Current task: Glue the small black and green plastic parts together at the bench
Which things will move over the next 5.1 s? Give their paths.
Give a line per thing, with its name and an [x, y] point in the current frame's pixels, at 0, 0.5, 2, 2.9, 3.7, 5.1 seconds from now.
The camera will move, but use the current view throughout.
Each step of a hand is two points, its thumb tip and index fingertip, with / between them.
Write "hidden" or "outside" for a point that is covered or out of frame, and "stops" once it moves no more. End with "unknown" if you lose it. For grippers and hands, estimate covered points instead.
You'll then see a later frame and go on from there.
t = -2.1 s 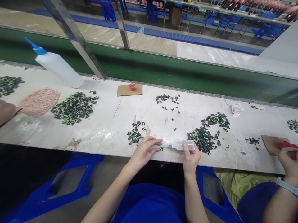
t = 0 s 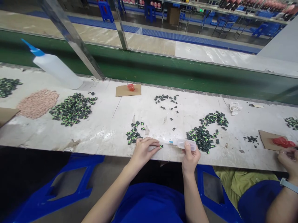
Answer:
small glue bottle with blue tip: [184, 144] [181, 136] [181, 137] [181, 137] [181, 137] [173, 143]
small green and black plastic part: [162, 146] [161, 147] [164, 149] [164, 150] [166, 153] hidden
tiny black plastic part: [174, 129] hidden [166, 150] [166, 150] [167, 154] hidden
left hand: [159, 148]/[159, 145] [175, 128]/[177, 128] [160, 148]/[164, 149] [162, 151]/[165, 150] [164, 154]/[168, 153] [145, 124]/[148, 124]
right hand: [186, 142]/[185, 145] [176, 138]/[187, 135] [168, 150]/[170, 145] [167, 154]/[165, 148] [167, 155]/[166, 156] [168, 147]/[171, 144]

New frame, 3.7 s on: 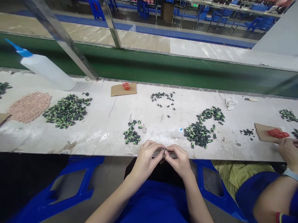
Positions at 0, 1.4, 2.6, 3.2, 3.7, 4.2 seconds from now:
small glue bottle with blue tip: [178, 133] [171, 139] stops
left hand: [162, 150]/[166, 150] [143, 122]/[145, 122] [155, 141]/[156, 138] stops
right hand: [165, 151]/[164, 152] [166, 143]/[169, 140] [172, 138]/[173, 143] stops

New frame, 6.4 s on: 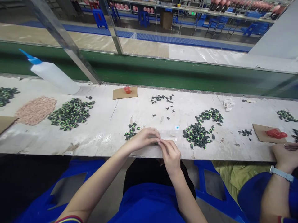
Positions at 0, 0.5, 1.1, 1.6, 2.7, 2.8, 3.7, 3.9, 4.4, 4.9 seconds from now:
small green and black plastic part: [156, 143] [157, 144] [153, 143] [157, 151] [162, 155] [162, 156] [165, 155] [167, 156] [165, 157] [164, 153]
tiny black plastic part: hidden [159, 138] [159, 142] [159, 152] [163, 155] [163, 156] [166, 155] [169, 156] [167, 155] [166, 153]
left hand: [161, 139]/[161, 142] [153, 143]/[155, 144] [152, 143]/[155, 142] [159, 151]/[163, 153] [165, 155]/[166, 158] [165, 156]/[166, 158] [161, 154]/[168, 152] [160, 153]/[168, 156] [158, 155]/[167, 158] [161, 150]/[166, 152]
right hand: [161, 143]/[157, 139] [162, 139]/[160, 135] [161, 142]/[159, 142] [166, 155]/[158, 154] [167, 163]/[165, 166] [168, 164]/[163, 168] [168, 157]/[162, 156] [167, 157]/[164, 159] [163, 158]/[165, 163] [163, 153]/[165, 157]

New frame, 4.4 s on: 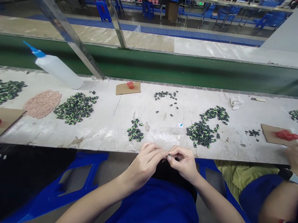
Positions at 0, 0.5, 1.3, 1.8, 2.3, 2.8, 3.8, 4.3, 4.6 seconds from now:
small green and black plastic part: [168, 155] [167, 151] [173, 151] hidden hidden hidden hidden hidden hidden
bunch of loose black plastic parts: [166, 96] [166, 96] [166, 96] [170, 96] [171, 104] [164, 120] [170, 121] [162, 120] [162, 120]
left hand: [161, 153]/[170, 157] [164, 148]/[169, 150] [168, 146]/[170, 140] [168, 102]/[169, 93] [169, 118]/[172, 105] [168, 104]/[172, 94] [168, 132]/[176, 121] [137, 113]/[140, 111] [143, 123]/[144, 125]
right hand: [166, 156]/[167, 161] [166, 151]/[168, 155] [175, 150]/[173, 152] [197, 110]/[203, 99] [168, 111]/[169, 100] [172, 96]/[168, 90] [186, 133]/[187, 121] [186, 132]/[192, 118] [175, 129]/[177, 124]

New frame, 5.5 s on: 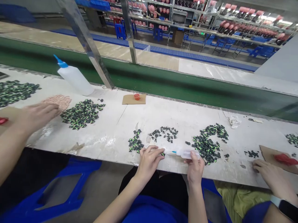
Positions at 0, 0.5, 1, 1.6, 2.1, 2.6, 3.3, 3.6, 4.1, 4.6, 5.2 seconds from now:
small glue bottle with blue tip: [187, 155] [181, 155] [180, 155] [181, 155] [180, 155] [190, 150] [184, 147] stops
small green and black plastic part: [163, 154] [164, 154] [163, 155] [163, 155] [163, 154] [163, 155] [163, 156] [164, 156] [165, 156] [169, 158] [171, 161]
left hand: [162, 155]/[165, 151] [163, 154]/[162, 153] [163, 154]/[162, 153] [163, 154]/[162, 154] [163, 154]/[162, 154] [162, 154]/[162, 152] [158, 145]/[160, 148] [166, 157]/[168, 159] [161, 155]/[164, 155] [167, 159]/[169, 157] [170, 162]/[171, 161]
right hand: [191, 151]/[188, 155] [182, 151]/[182, 160] [181, 151]/[182, 161] [182, 151]/[184, 162] [181, 150]/[183, 162] [190, 151]/[190, 151] [173, 160]/[178, 156] [171, 162]/[168, 162] [170, 158]/[168, 158] [172, 161]/[170, 160] [171, 164]/[172, 161]

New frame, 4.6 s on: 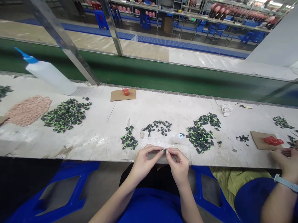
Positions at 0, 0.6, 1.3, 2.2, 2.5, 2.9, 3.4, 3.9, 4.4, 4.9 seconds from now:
small glue bottle with blue tip: [179, 138] [179, 138] [179, 138] [178, 145] [172, 146] [170, 146] [171, 146] [169, 146] [170, 146] [179, 138]
left hand: [162, 152]/[164, 150] [164, 155]/[165, 153] [146, 140]/[149, 136] [154, 149]/[155, 145] [153, 148]/[154, 145] [154, 147]/[153, 146] [153, 147]/[153, 146] [154, 147]/[153, 147] [154, 147]/[153, 147] [148, 135]/[148, 134]
right hand: [167, 152]/[165, 152] [166, 156]/[166, 153] [193, 148]/[193, 145] [176, 148]/[177, 143] [172, 145]/[171, 146] [170, 145]/[170, 148] [171, 145]/[171, 149] [170, 145]/[170, 149] [170, 145]/[171, 150] [174, 141]/[183, 140]

